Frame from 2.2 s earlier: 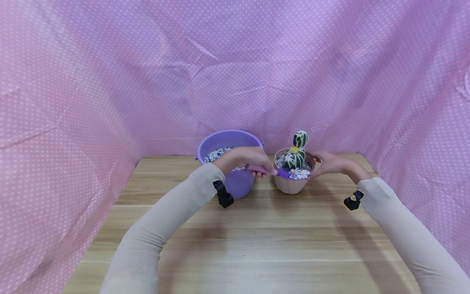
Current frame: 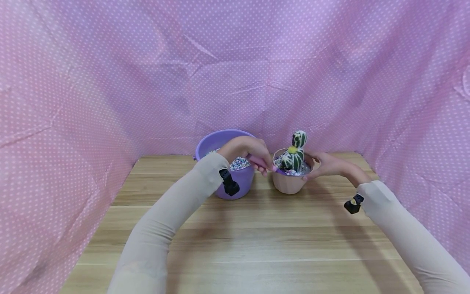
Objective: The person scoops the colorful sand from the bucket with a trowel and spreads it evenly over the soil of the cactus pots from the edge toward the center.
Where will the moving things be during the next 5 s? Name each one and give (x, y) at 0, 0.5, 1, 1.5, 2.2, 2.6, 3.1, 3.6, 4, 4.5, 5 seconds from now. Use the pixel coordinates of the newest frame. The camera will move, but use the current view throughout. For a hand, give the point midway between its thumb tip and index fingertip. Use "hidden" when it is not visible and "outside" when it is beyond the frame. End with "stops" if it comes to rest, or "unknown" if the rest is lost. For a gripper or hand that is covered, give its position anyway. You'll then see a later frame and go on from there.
purple trowel with pink handle: (278, 170) (276, 170) (277, 171) (283, 172) (287, 172) (286, 170) (284, 170) (281, 170) (271, 169) (252, 158) (219, 144)
left hand: (271, 172) (269, 170) (271, 171) (276, 173) (280, 173) (279, 170) (276, 172) (273, 172) (264, 171) (245, 160) (212, 147)
right hand: (302, 165) (302, 165) (302, 165) (301, 166) (302, 166) (303, 166) (302, 166) (302, 167) (304, 166) (302, 165) (292, 134)

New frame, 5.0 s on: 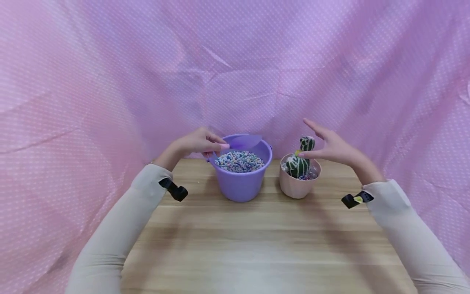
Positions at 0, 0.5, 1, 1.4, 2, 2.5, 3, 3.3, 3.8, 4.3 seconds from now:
purple trowel with pink handle: (231, 145) (221, 145) (230, 144) (226, 147) (230, 153) (229, 159) (231, 162) stops
left hand: (225, 148) (216, 146) (226, 143) (225, 143) (226, 152) (225, 159) (224, 163) (224, 162) (224, 162) (229, 164)
right hand: (301, 138) (258, 157) stops

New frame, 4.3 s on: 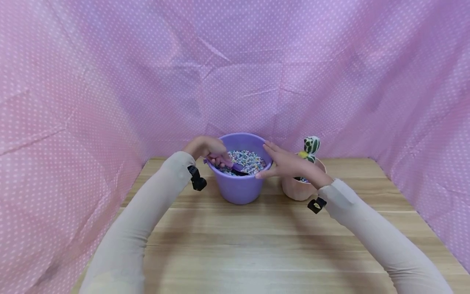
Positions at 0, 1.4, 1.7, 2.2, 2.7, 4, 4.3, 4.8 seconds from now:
purple trowel with pink handle: (233, 165) (236, 160) (236, 158) (235, 157) (232, 154) (233, 151) (236, 150) (240, 151)
left hand: (228, 166) (228, 165) (228, 165) (226, 163) (223, 159) (224, 157) (226, 155) (231, 156)

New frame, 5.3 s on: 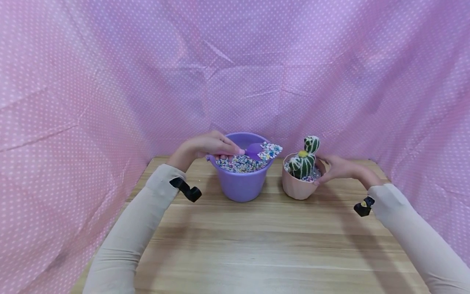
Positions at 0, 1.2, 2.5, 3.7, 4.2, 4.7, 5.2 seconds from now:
purple trowel with pink handle: (247, 152) (270, 170) (291, 177) stops
left hand: (236, 157) (260, 174) (283, 183) (287, 182) stops

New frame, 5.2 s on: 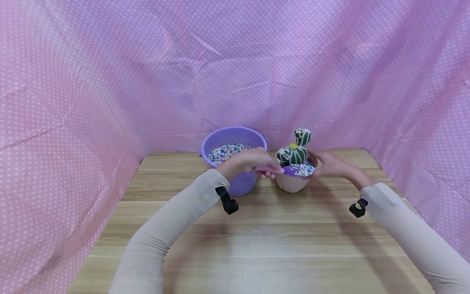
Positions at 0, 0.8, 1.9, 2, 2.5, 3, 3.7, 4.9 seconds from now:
left hand: (280, 173) (281, 178) (284, 179) (284, 179) (284, 179) (286, 179) (285, 179) (289, 177)

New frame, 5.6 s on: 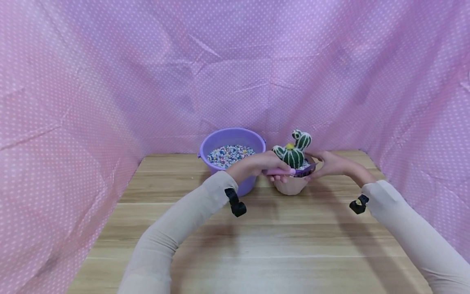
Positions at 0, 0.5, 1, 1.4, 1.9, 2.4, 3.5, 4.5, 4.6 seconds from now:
purple trowel with pink handle: (295, 172) (292, 169) (284, 164) (269, 155) (236, 142) (212, 138) (215, 138) (216, 145) (216, 145)
left hand: (289, 174) (285, 171) (276, 170) (259, 160) (230, 146) (205, 140) (207, 134) (207, 143) (208, 143)
right hand: (304, 166) (304, 166) (305, 166) (305, 166) (310, 138) (264, 141) (256, 154) (256, 149) (256, 149)

